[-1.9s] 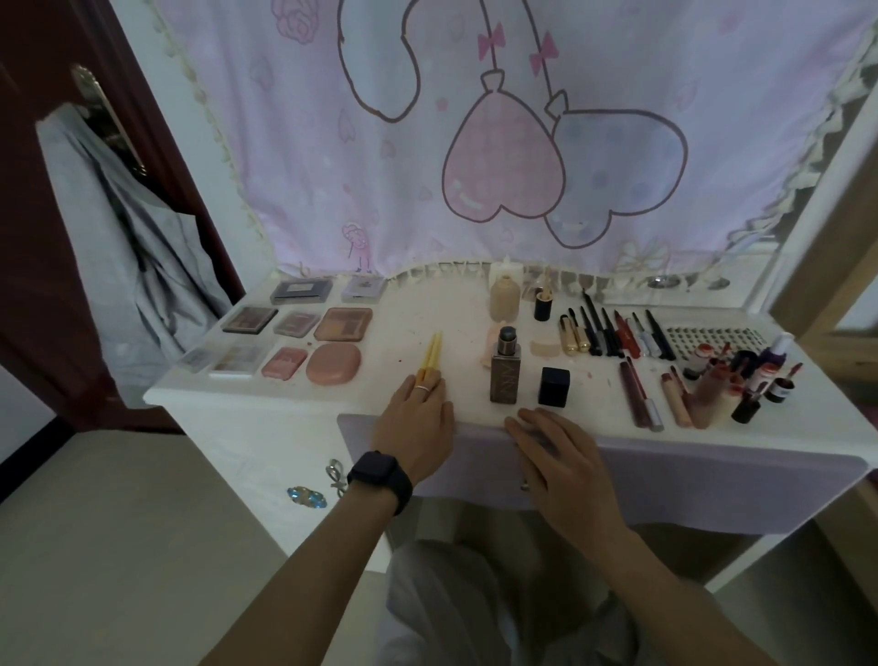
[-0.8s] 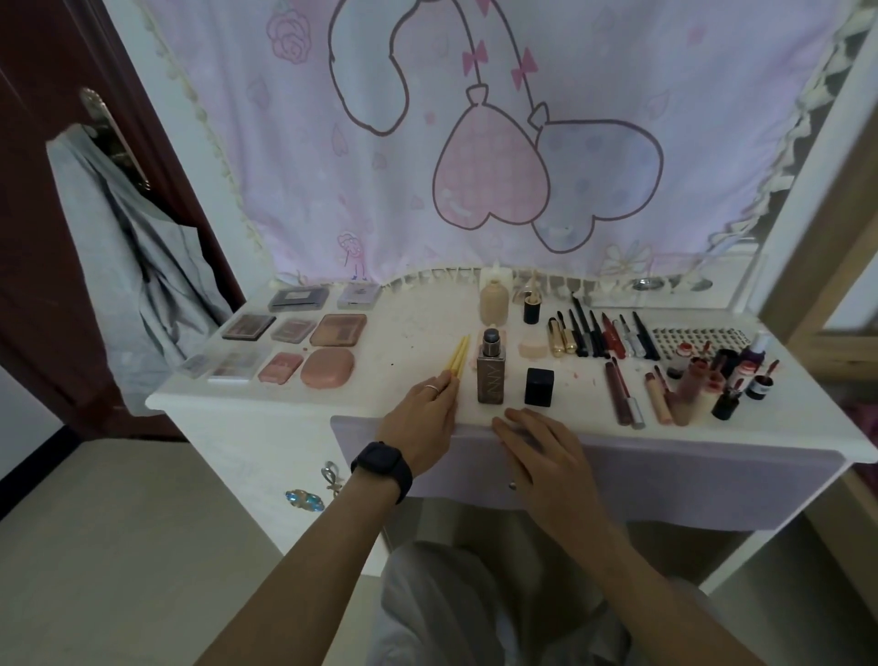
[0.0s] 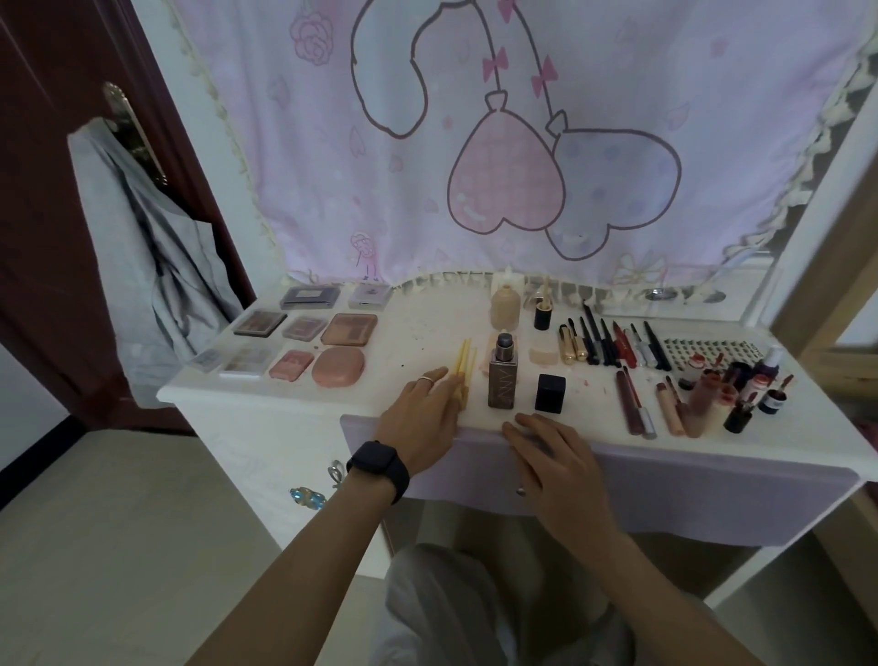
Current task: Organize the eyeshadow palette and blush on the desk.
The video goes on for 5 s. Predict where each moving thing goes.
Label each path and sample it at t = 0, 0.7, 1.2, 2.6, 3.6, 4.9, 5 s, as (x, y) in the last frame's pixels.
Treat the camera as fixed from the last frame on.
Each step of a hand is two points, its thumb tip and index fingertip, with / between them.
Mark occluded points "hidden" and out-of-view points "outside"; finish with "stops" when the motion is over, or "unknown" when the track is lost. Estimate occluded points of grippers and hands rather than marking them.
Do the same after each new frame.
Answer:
rounded pink powder compact with mirror: (338, 365) (338, 361) (329, 372) (425, 374) (386, 394) (422, 293) (429, 285)
left hand: (454, 394)/(460, 371) (357, 377)/(343, 357) (342, 378)/(327, 368) (429, 381)/(422, 359) (374, 375)/(382, 371) (437, 319)/(428, 313) (438, 306)/(428, 310)
right hand: (519, 468)/(516, 429) (387, 446)/(384, 407) (379, 430)/(371, 391) (430, 379)/(428, 341) (419, 342)/(405, 376) (502, 286)/(491, 290) (556, 299)/(548, 298)

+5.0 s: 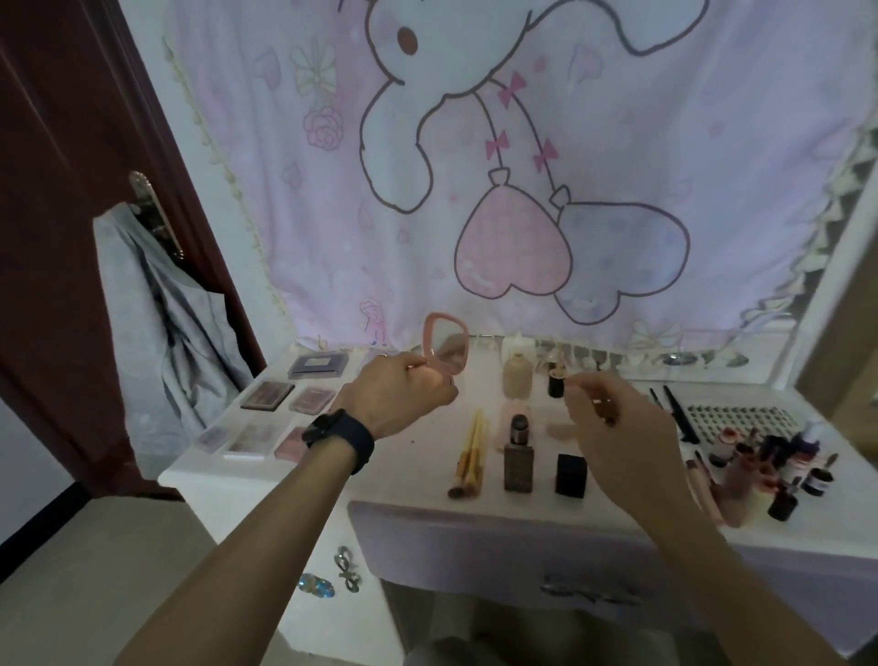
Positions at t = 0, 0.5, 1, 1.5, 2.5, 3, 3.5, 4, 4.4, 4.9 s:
rounded pink powder compact with mirror: (435, 367) (466, 368) stops
brown contour palette with translucent pink lid: (355, 401) (355, 401) (355, 401) (355, 401) (355, 401) (355, 401) (360, 398) (351, 394) (354, 433) (417, 495)
left hand: (445, 388)/(434, 390) (487, 377)/(459, 381) (486, 372)/(457, 371) (490, 368)/(450, 362) (419, 419)/(409, 397) (344, 442)/(333, 417) (380, 408)/(347, 397) (367, 382)/(336, 385) (328, 437)/(329, 413) (394, 495)/(392, 470)
right hand: (568, 386)/(559, 382) (551, 488)/(587, 448) (554, 494)/(584, 476) (557, 493)/(585, 472) (570, 466)/(592, 428) (382, 480)/(378, 458) (364, 488)/(376, 467) (361, 488)/(375, 467) (390, 428)/(377, 440) (440, 512)/(436, 492)

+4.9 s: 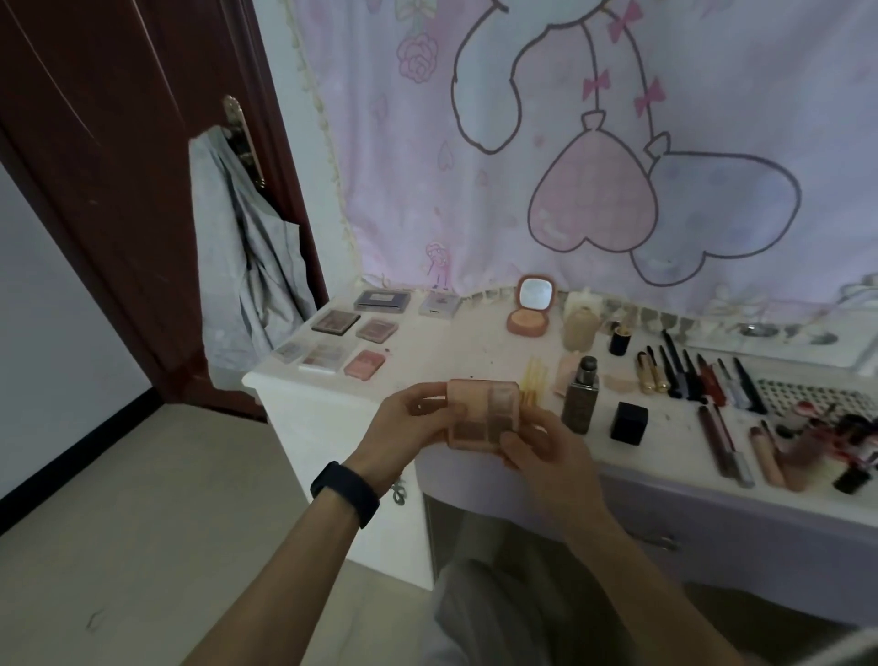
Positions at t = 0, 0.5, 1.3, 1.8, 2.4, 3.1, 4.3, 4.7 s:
brown contour palette with translucent pink lid: (483, 415) (512, 410) (504, 407) (497, 404) (478, 413) (445, 406) (478, 388) (479, 357)
left hand: (464, 410)/(461, 390) (486, 396)/(491, 384) (510, 416)/(500, 377) (491, 408)/(485, 371) (433, 392)/(452, 390) (410, 393)/(426, 389) (507, 389)/(487, 395) (502, 369)/(467, 365)
right hand: (504, 431)/(504, 412) (526, 436)/(531, 410) (512, 417)/(501, 408) (513, 402)/(488, 394) (511, 388)/(489, 409) (475, 413)/(466, 415) (496, 429)/(503, 408) (615, 447)/(662, 414)

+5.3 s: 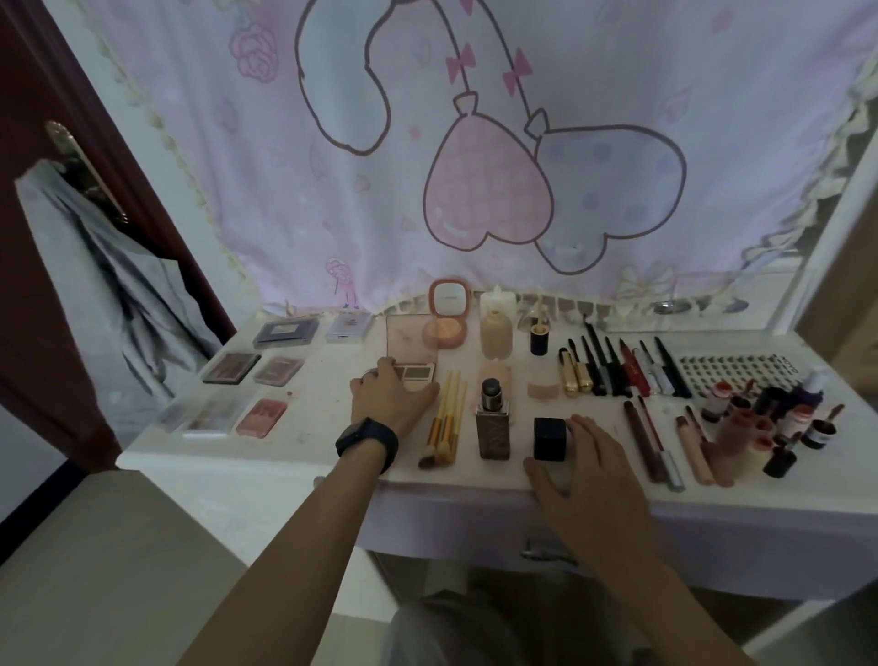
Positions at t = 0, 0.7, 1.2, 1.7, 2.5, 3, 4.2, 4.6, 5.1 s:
small pink blush case: (261, 417) (261, 417) (261, 417) (261, 417) (268, 425) (331, 453) (370, 484) (373, 475) (363, 486)
left hand: (435, 380)/(395, 363) (433, 392)/(395, 375) (392, 413)/(374, 392) (301, 467)/(296, 448) (276, 426)/(249, 407) (321, 467)/(304, 417) (365, 467)/(373, 443) (375, 490)/(361, 433) (351, 477)/(367, 468)
right hand: (529, 468)/(571, 426) (532, 467)/(565, 433) (545, 492)/(573, 446) (362, 517)/(364, 488) (316, 471)/(320, 447) (358, 461)/(347, 463) (372, 482)/(364, 458) (377, 453)/(371, 467) (360, 522)/(351, 466)

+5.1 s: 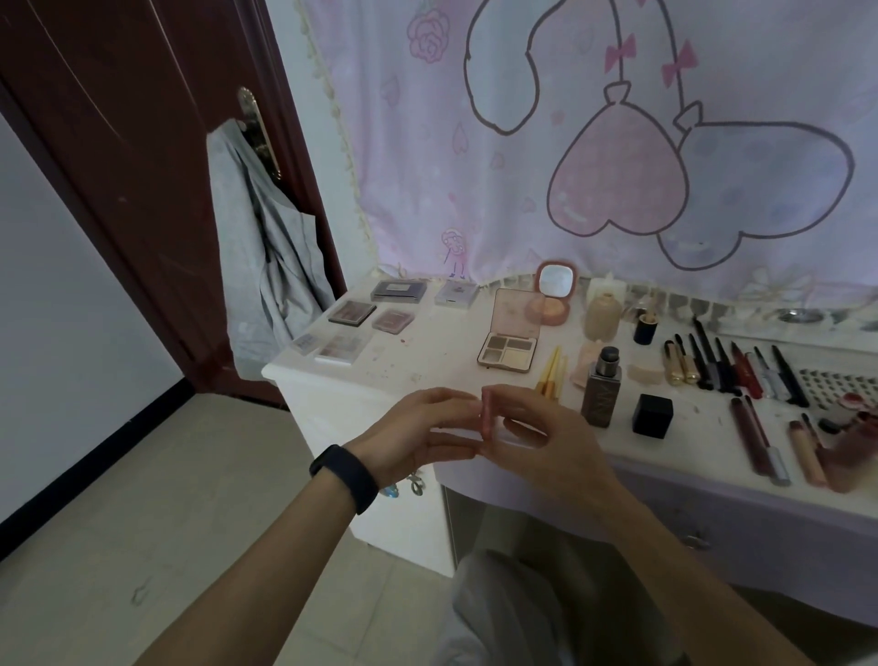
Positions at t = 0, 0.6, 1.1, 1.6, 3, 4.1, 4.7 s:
small pink blush case: (487, 415) (480, 404) (478, 404) (449, 411) (492, 390) stops
left hand: (483, 402)/(486, 404) (488, 404)/(484, 382) (480, 404)/(479, 385) (433, 400)/(446, 389) (508, 392)/(479, 388) (493, 408)/(473, 382) (355, 391)/(344, 364)
right hand: (483, 442)/(482, 394) (482, 420)/(477, 387) (485, 404)/(472, 386) (493, 382)/(473, 403) (627, 475)/(687, 438) (639, 503)/(669, 459) (398, 410)/(399, 383)

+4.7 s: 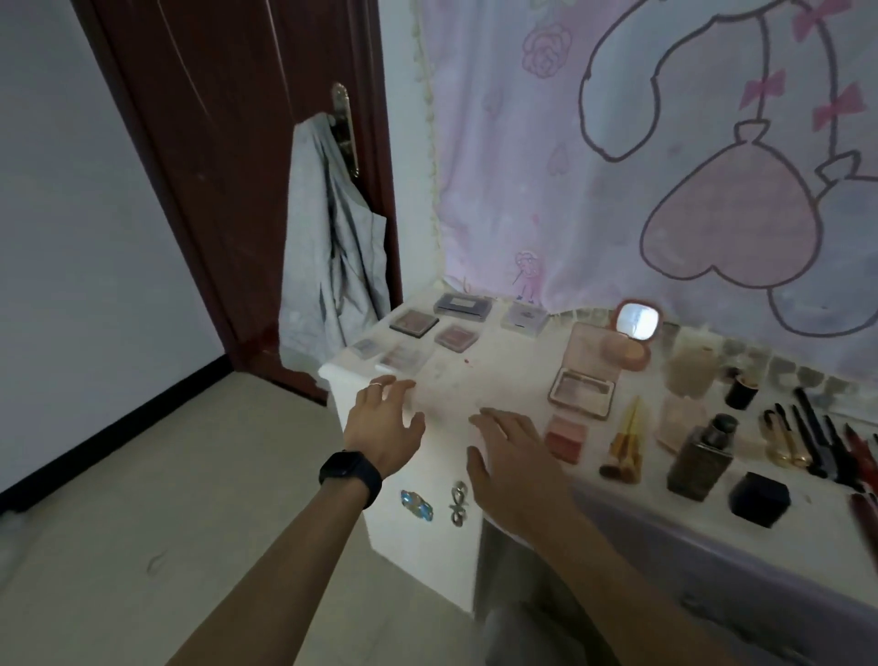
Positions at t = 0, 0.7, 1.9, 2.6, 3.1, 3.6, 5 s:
white eyeshadow palette with clear lid: (403, 360) (410, 370) (567, 443) (562, 478) (550, 448) (508, 439) (509, 402)
left hand: (419, 411)/(410, 379) (425, 375)/(399, 357) (593, 493)/(573, 399) (569, 456)/(564, 426) (542, 432)/(531, 402) (512, 476)/(495, 396) (529, 423)/(487, 397)
right hand: (469, 442)/(470, 412) (443, 434)/(457, 390) (579, 446)/(554, 470) (557, 480)/(552, 462) (570, 446)/(569, 425) (573, 423)/(563, 409) (748, 553)/(816, 518)

